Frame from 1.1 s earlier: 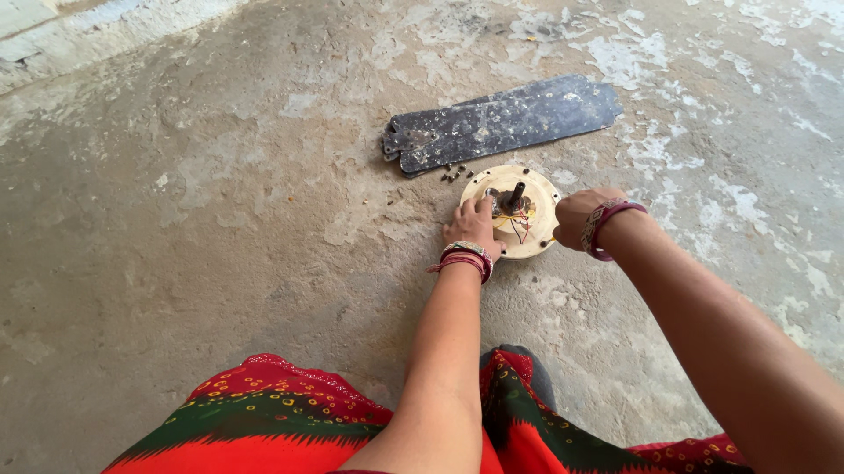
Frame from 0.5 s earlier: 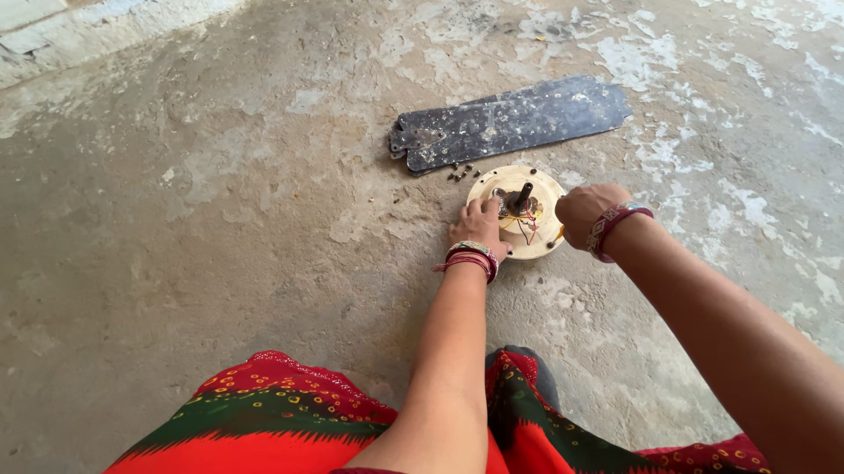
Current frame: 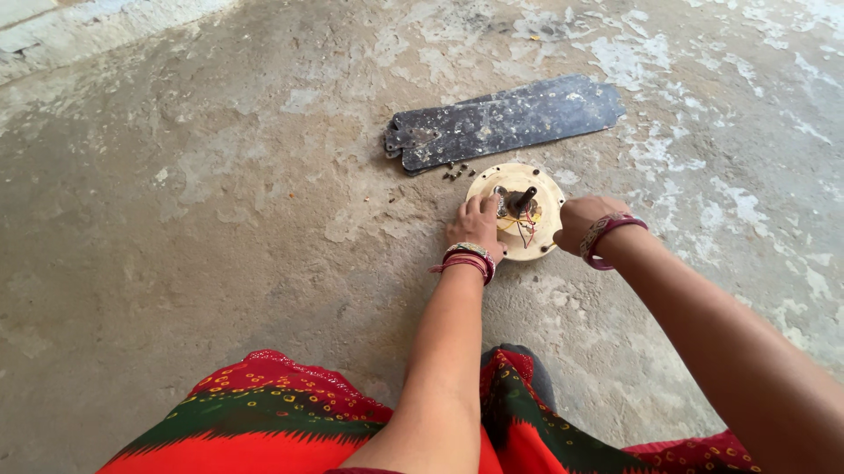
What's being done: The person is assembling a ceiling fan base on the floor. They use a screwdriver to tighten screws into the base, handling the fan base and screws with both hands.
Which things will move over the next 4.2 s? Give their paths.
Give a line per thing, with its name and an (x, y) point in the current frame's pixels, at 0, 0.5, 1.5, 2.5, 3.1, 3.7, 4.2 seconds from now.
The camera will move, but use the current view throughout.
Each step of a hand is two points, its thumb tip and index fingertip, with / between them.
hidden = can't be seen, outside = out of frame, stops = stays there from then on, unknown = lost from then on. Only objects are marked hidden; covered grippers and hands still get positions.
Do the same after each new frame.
yellow-handled screwdriver: (554, 242) (561, 247) (570, 236) stops
left hand: (503, 249)/(493, 193) (504, 254)/(496, 195) (519, 265)/(500, 204) (524, 250)/(501, 202) stops
right hand: (565, 234)/(579, 233) (568, 240)/(587, 249) (571, 234)/(600, 248) (574, 240)/(585, 236) stops

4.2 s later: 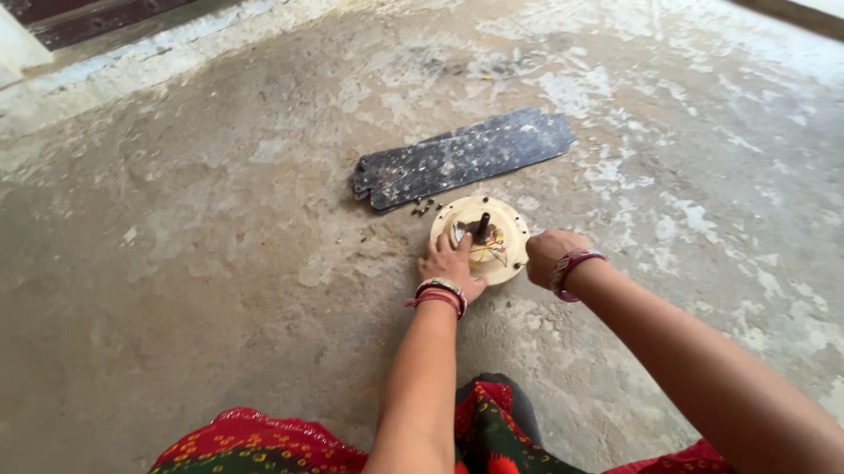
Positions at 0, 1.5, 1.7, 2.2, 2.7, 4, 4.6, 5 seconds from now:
left hand: (485, 282)/(465, 233) (487, 282)/(464, 236) (486, 284)/(467, 243) (486, 286)/(465, 245) (489, 285)/(464, 239) (483, 289)/(465, 239) (318, 222)/(304, 200) (362, 238)/(350, 220)

